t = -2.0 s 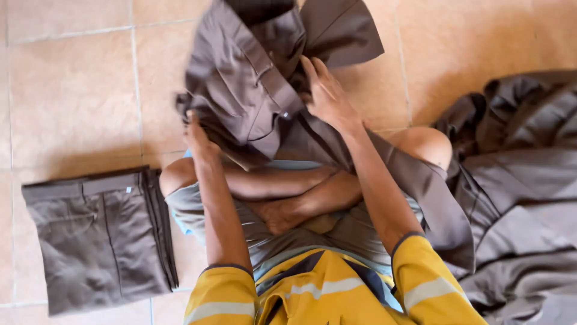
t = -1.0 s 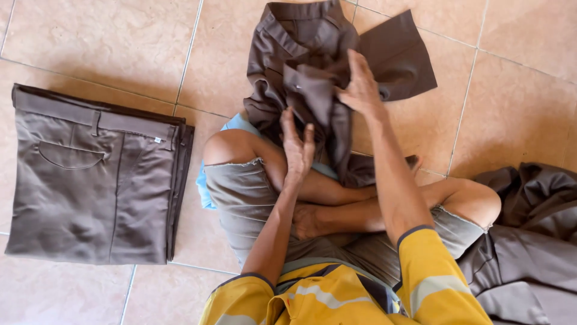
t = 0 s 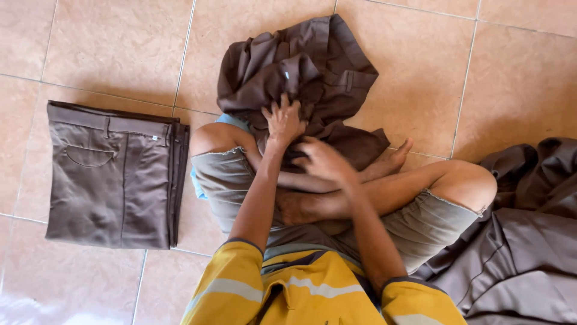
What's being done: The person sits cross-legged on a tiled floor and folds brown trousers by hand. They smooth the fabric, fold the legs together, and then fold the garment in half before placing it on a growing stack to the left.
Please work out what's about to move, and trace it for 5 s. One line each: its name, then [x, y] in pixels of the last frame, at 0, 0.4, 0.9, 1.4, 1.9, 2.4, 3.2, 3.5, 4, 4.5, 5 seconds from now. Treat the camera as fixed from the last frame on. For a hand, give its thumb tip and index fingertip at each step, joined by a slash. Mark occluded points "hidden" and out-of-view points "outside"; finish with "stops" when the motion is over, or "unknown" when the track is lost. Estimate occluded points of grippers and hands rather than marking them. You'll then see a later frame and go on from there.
brown trousers: [299, 86] [327, 96] [325, 96] [341, 102] [353, 96] [348, 98] [353, 94] [353, 93] [355, 93] [338, 109] [338, 109]
left hand: [303, 125]/[299, 107] [305, 129]/[311, 121] [316, 120]/[308, 105] [354, 146]/[338, 120] [362, 117]/[364, 96] [351, 121]/[341, 121] [368, 121]/[363, 94] [367, 122]/[363, 95] [367, 120]/[365, 98] [297, 86]/[293, 78] [267, 93]/[271, 97]
right hand: [294, 161]/[294, 151] [354, 119]/[367, 100] [343, 130]/[356, 126] [397, 84]/[407, 106] [406, 88]/[410, 107] [359, 116]/[366, 114] [369, 109]/[373, 103] [371, 107]/[370, 99] [375, 103]/[370, 100] [409, 105]/[403, 88] [383, 136]/[391, 125]

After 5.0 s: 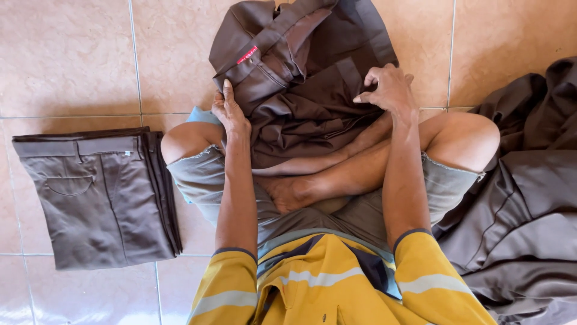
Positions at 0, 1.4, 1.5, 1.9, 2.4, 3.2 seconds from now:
brown trousers: [305, 81] [251, 62] [243, 68] [254, 57] [283, 48] [293, 47]
left hand: [225, 81]/[231, 84] [149, 26]/[147, 30] [138, 52]/[140, 57] [127, 83]/[131, 84] [138, 83]/[143, 88] [134, 90]/[140, 99]
right hand: [360, 100]/[367, 87] [284, 143]/[296, 98] [292, 131]/[289, 103] [411, 69]/[435, 21] [371, 80]/[370, 72] [365, 31]/outside

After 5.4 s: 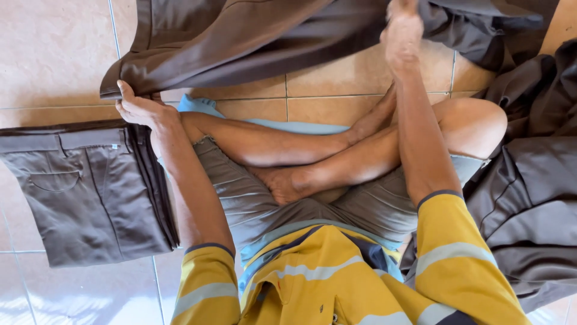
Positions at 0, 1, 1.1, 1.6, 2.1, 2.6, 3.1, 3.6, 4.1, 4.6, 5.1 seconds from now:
brown trousers: [311, 27] [303, 33] [301, 31] [292, 43] [306, 41] [306, 34] [334, 25] [288, 35] [263, 12] [290, 28] [275, 22]
left hand: [122, 85]/[124, 93] [131, 75]/[130, 77] [131, 74]/[131, 75] [129, 76]/[132, 93] [123, 81]/[127, 92] [128, 81]/[130, 96] [302, 77]/[286, 42] [141, 15]/outside outside [190, 101]/[188, 84] [214, 83]/[203, 59]
right hand: [396, 21]/[394, 17] [303, 74]/[297, 70] [272, 93]/[268, 82] [285, 105]/[290, 106] [329, 76]/[317, 74] [346, 64]/[333, 61] [330, 59]/[321, 57] [342, 56]/[343, 37] [394, 20]/outside [374, 76]/[367, 68] [383, 72]/[386, 40]

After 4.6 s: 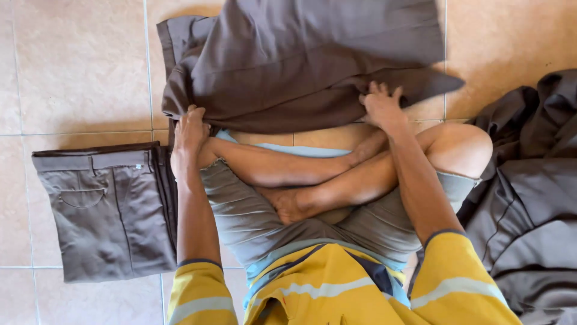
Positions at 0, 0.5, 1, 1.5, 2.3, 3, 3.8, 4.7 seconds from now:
brown trousers: [293, 65] [280, 60] [262, 62] [258, 62] [257, 66] [256, 67] [256, 66] [253, 71]
left hand: [204, 127]/[203, 112] [226, 112]/[217, 91] [216, 115]/[208, 97] [231, 111]/[226, 96] [280, 106]/[267, 82] [292, 79]/[286, 65] [292, 100]/[294, 97] [303, 132]/[306, 118]
right hand: [369, 105]/[363, 98] [377, 101]/[378, 74] [386, 72]/[409, 68] [374, 77]/[387, 52] [386, 61]/[416, 53] [361, 85]/[375, 67] [371, 62]/[372, 65] [383, 86]/[393, 79]

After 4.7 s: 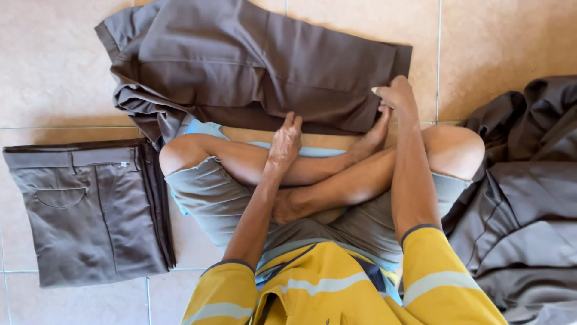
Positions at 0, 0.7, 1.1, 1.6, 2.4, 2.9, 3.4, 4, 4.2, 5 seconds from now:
brown trousers: [248, 70] [255, 66] [255, 71] [252, 64] [251, 64] [255, 66] [260, 75] [256, 68] [265, 71] [227, 76]
left hand: [298, 134]/[301, 121] [276, 121]/[281, 104] [264, 120]/[268, 120] [274, 120]/[274, 110] [271, 97]/[248, 84] [281, 97]/[248, 78] [283, 94]/[262, 73] [297, 86]/[280, 59] [316, 121]/[300, 96] [328, 141]/[317, 121]
right hand: [377, 91]/[387, 84] [388, 77]/[395, 91] [407, 102]/[403, 105] [403, 80]/[404, 80] [412, 71]/[427, 69] [410, 85]/[412, 87] [417, 88]/[423, 86] [410, 84]/[417, 88] [436, 65]/[443, 66] [319, 79]/[330, 80]

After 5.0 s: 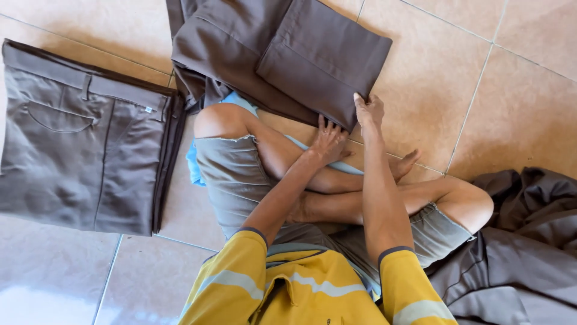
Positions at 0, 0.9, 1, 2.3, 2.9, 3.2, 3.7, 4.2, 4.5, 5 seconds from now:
brown trousers: [275, 56] [365, 81] [359, 77] [336, 69] [335, 69] [352, 75] [328, 63] [334, 71] [353, 77] [348, 75]
left hand: [350, 154]/[347, 131] [345, 133]/[342, 96] [338, 124]/[336, 88] [354, 96]/[348, 100] [346, 99]/[340, 93] [352, 114]/[352, 113] [346, 135]/[350, 136] [350, 153]/[347, 146] [297, 77]/[281, 71] [269, 69]/[266, 66]
right hand: [360, 92]/[367, 97] [387, 128]/[410, 106] [379, 128]/[401, 102] [442, 119]/[457, 125] [442, 116]/[449, 121] [491, 106]/[494, 115] [356, 16]/[355, 6] [386, 109]/[391, 114] [405, 113]/[399, 118] [391, 112]/[409, 115]

